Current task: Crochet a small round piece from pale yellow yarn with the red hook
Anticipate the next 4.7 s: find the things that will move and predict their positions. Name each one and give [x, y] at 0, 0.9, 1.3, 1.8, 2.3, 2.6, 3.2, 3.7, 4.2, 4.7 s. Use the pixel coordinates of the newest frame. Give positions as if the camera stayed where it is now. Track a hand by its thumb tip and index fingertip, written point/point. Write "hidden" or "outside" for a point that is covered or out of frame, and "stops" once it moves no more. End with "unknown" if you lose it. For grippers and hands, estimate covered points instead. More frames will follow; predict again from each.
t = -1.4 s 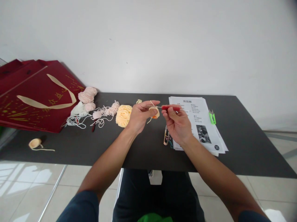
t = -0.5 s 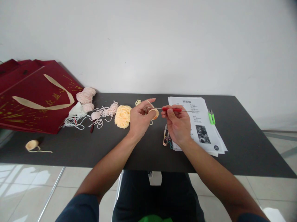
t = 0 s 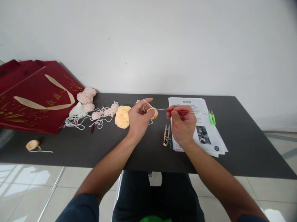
red crochet hook: [180, 111] [167, 121] [173, 112] [181, 114] [181, 110] [173, 108] [171, 114] [171, 116] [176, 110] [180, 110]
left hand: [155, 110]/[152, 99] [154, 106]/[148, 98] [156, 109]/[152, 97] [155, 112]/[154, 99] [154, 113]/[156, 103] [158, 112]/[157, 105] [159, 109]/[155, 100] stops
right hand: [171, 111]/[175, 110] [160, 121]/[160, 115] [166, 112]/[167, 109] [170, 112]/[174, 113] [174, 109]/[178, 110] [169, 107]/[169, 107] [164, 112]/[165, 109] [163, 114]/[165, 110] [170, 110]/[173, 109] [174, 110]/[177, 109]

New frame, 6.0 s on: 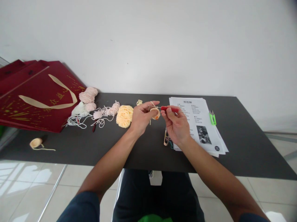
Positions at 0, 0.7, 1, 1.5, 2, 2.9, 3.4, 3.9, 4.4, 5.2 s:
red crochet hook: [171, 109] [171, 110] [172, 110] [179, 111] [179, 111] [171, 121] [173, 116] [180, 116] [180, 108] [172, 110]
left hand: [159, 111]/[159, 103] [160, 111]/[155, 97] [158, 112]/[156, 99] [157, 110]/[154, 99] [156, 109]/[153, 100] [155, 107]/[149, 100] [156, 107]/[153, 98] [156, 111]/[155, 101] [157, 112]/[157, 105] [159, 108]/[157, 101]
right hand: [168, 108]/[168, 108] [168, 108]/[168, 108] [168, 109]/[170, 109] [172, 110]/[176, 110] [172, 111]/[175, 110] [163, 120]/[161, 116] [165, 114]/[165, 112] [170, 114]/[171, 114] [174, 108]/[179, 108] [167, 108]/[169, 106]

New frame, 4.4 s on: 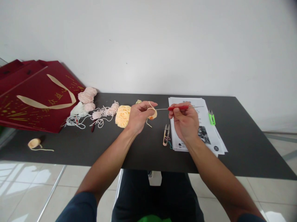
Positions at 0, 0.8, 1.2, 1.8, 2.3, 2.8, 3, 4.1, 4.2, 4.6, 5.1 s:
red crochet hook: [179, 108] [171, 110] [167, 119] [176, 109] [177, 110] [171, 108] [170, 108] [173, 108] [174, 108] [177, 109] [178, 110]
small pale yellow crochet piece with orange marker: [153, 113] [155, 114] [153, 111] [149, 114] [146, 115] [153, 113] stops
left hand: [156, 112]/[156, 106] [158, 108]/[156, 101] [155, 106]/[154, 98] [154, 109]/[155, 99] [151, 112]/[155, 107] [159, 110]/[159, 105] [159, 110]/[158, 105] [158, 111]/[157, 103] [157, 111]/[157, 103] [155, 110]/[155, 102] [155, 110]/[154, 102]
right hand: [173, 108]/[178, 108] [167, 108]/[168, 106] [160, 118]/[159, 113] [170, 108]/[173, 108] [172, 110]/[175, 109] [169, 107]/[169, 107] [168, 107]/[168, 107] [168, 106]/[170, 107] [169, 107]/[172, 107] [170, 108]/[175, 108] [170, 110]/[175, 109]

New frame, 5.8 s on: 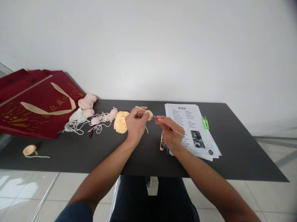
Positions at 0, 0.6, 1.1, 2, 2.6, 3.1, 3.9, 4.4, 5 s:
red crochet hook: [167, 125] [165, 125] [172, 117] [171, 114] [167, 115] [166, 124] [172, 115] [172, 116] [165, 115]
small pale yellow crochet piece with orange marker: [149, 115] [152, 115] [152, 119] [153, 119] [150, 119] [151, 118] [147, 119] [143, 120] [150, 118]
left hand: [148, 113]/[147, 110] [151, 112]/[149, 104] [154, 116]/[152, 107] [155, 117]/[154, 111] [154, 114]/[153, 108] [153, 113]/[151, 105] [152, 116]/[151, 105] [148, 119]/[153, 112] [156, 117]/[156, 114]
right hand: [159, 123]/[158, 121] [157, 123]/[156, 119] [164, 116]/[167, 116] [167, 113]/[169, 113] [162, 114]/[163, 113] [158, 122]/[159, 118] [166, 115]/[170, 114] [166, 116]/[170, 116] [163, 114]/[163, 114]

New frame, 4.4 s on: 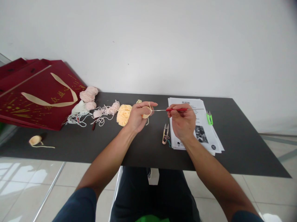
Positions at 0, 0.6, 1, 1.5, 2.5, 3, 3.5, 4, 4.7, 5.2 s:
red crochet hook: [177, 110] [169, 108] [169, 109] [170, 108] [178, 110] [170, 118] [168, 118] [172, 110] [177, 109] [173, 107]
small pale yellow crochet piece with orange marker: [147, 113] [154, 112] [156, 112] [156, 112] [155, 112] [152, 109] [155, 108] [156, 110] [152, 114] [155, 112]
left hand: [152, 112]/[157, 105] [159, 111]/[159, 107] [160, 111]/[159, 101] [159, 110]/[158, 104] [154, 109]/[154, 100] [151, 106]/[150, 102] [155, 106]/[151, 98] [156, 108]/[155, 98] [155, 111]/[156, 100] [157, 110]/[157, 105]
right hand: [171, 110]/[175, 109] [167, 107]/[167, 107] [166, 107]/[167, 107] [167, 106]/[168, 107] [170, 109]/[174, 109] [164, 116]/[163, 114] [162, 115]/[160, 112] [165, 110]/[166, 109] [170, 109]/[174, 109] [169, 106]/[169, 106]

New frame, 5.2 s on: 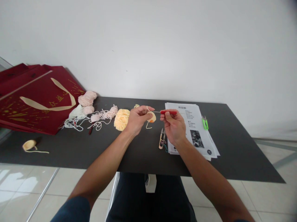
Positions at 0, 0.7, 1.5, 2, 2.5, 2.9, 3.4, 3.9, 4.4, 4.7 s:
red crochet hook: [169, 112] [167, 118] [165, 119] [167, 114] [171, 113] [172, 114] [168, 113] [166, 114] [170, 115] [172, 116]
small pale yellow crochet piece with orange marker: [151, 117] [152, 117] [152, 116] [150, 116] [148, 118] [144, 118] [148, 117] stops
left hand: [154, 115]/[153, 110] [154, 112]/[150, 102] [154, 111]/[148, 101] [153, 112]/[151, 102] [152, 114]/[151, 102] [148, 116]/[152, 105] [153, 115]/[154, 109] [155, 114]/[152, 102] [153, 114]/[151, 103] [152, 113]/[150, 103]
right hand: [165, 111]/[165, 111] [160, 116]/[160, 113] [160, 117]/[159, 113] [162, 114]/[163, 112] [166, 113]/[170, 112] [166, 115]/[170, 114] [165, 112]/[165, 113] [162, 113]/[163, 112] [165, 114]/[168, 114] [165, 114]/[169, 114]

